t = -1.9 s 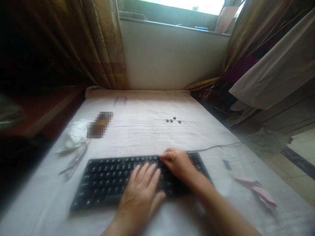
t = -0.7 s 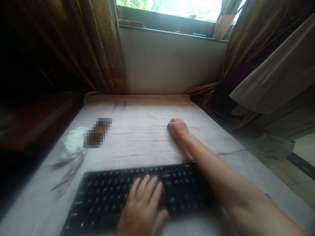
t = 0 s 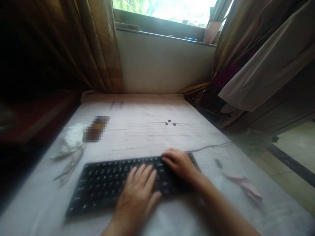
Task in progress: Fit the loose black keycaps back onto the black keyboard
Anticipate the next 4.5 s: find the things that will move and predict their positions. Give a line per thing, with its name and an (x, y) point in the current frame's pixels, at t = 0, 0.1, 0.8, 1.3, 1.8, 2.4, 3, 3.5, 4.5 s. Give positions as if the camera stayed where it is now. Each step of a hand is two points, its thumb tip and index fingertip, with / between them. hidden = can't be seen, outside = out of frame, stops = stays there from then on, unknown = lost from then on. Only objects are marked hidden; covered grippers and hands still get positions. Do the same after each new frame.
small black keycap: (166, 123) (166, 123) (166, 123) (166, 123) (166, 123) (167, 123) (168, 148) hidden hidden
right hand: (164, 158)/(161, 158) (163, 158)/(160, 158) (161, 158)/(158, 160) (161, 158)/(159, 162) (171, 129)/(168, 128) (167, 124)/(166, 123) (169, 149)/(166, 148) (167, 159)/(163, 158) (168, 158)/(166, 158)

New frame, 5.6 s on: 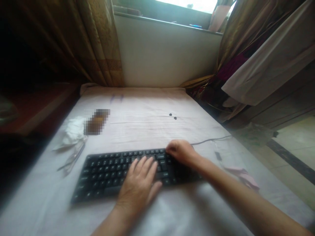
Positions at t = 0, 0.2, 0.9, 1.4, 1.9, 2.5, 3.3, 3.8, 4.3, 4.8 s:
small black keycap: (171, 115) (171, 115) (170, 115) (171, 138) (167, 169) (163, 172) (172, 149) (173, 148) stops
left hand: (160, 181)/(157, 164) (159, 181)/(157, 164) (159, 180)/(156, 164) (159, 180)/(158, 164) (159, 178)/(163, 168) (158, 176)/(160, 173) (169, 169)/(167, 154) (174, 166)/(171, 151) (174, 166)/(171, 151) (173, 164)/(170, 154)
right hand: (168, 151)/(165, 153) (167, 151)/(164, 152) (171, 116)/(168, 117) (171, 138)/(167, 139) (165, 172)/(164, 172) (165, 174)/(163, 176) (174, 151)/(172, 150) stops

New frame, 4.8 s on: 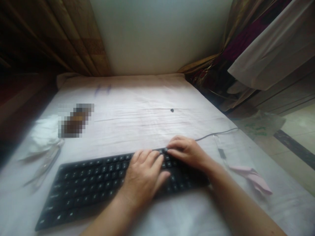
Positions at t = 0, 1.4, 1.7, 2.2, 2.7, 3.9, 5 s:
small black keycap: (172, 110) (172, 110) (172, 110) (172, 110) (173, 111) (179, 117) (174, 143)
right hand: (169, 150)/(167, 150) (168, 151)/(166, 152) (168, 152)/(167, 155) (178, 119)/(175, 120) (173, 112)/(172, 113) (181, 117)/(178, 117) (176, 144)/(172, 143)

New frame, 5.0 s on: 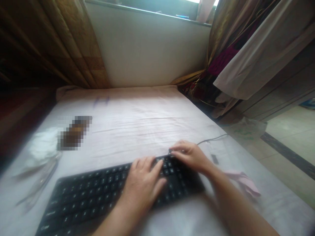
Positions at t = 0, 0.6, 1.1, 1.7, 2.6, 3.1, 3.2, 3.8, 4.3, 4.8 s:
left hand: (164, 178)/(163, 161) (165, 177)/(166, 160) (165, 177)/(165, 160) (164, 175)/(165, 160) (152, 174)/(149, 160) (154, 177)/(149, 160) (154, 177)/(149, 160) (154, 178)/(149, 160) (154, 177)/(149, 160) (150, 177)/(146, 160)
right hand: (173, 152)/(169, 151) (169, 158)/(167, 159) (170, 158)/(169, 162) (173, 162)/(165, 158) (168, 159)/(164, 158) (169, 158)/(165, 157) (169, 158)/(165, 157) (171, 157)/(168, 159) (170, 160)/(167, 163) (187, 152)/(179, 150)

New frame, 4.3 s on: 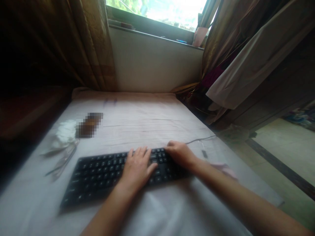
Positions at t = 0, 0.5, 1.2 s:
black keyboard: (130, 173) (134, 174) (145, 169)
left hand: (155, 162)/(151, 150) (152, 162)/(149, 149) (87, 177)/(87, 164)
right hand: (169, 150)/(166, 154) (182, 143)/(176, 143) (191, 150)/(187, 147)

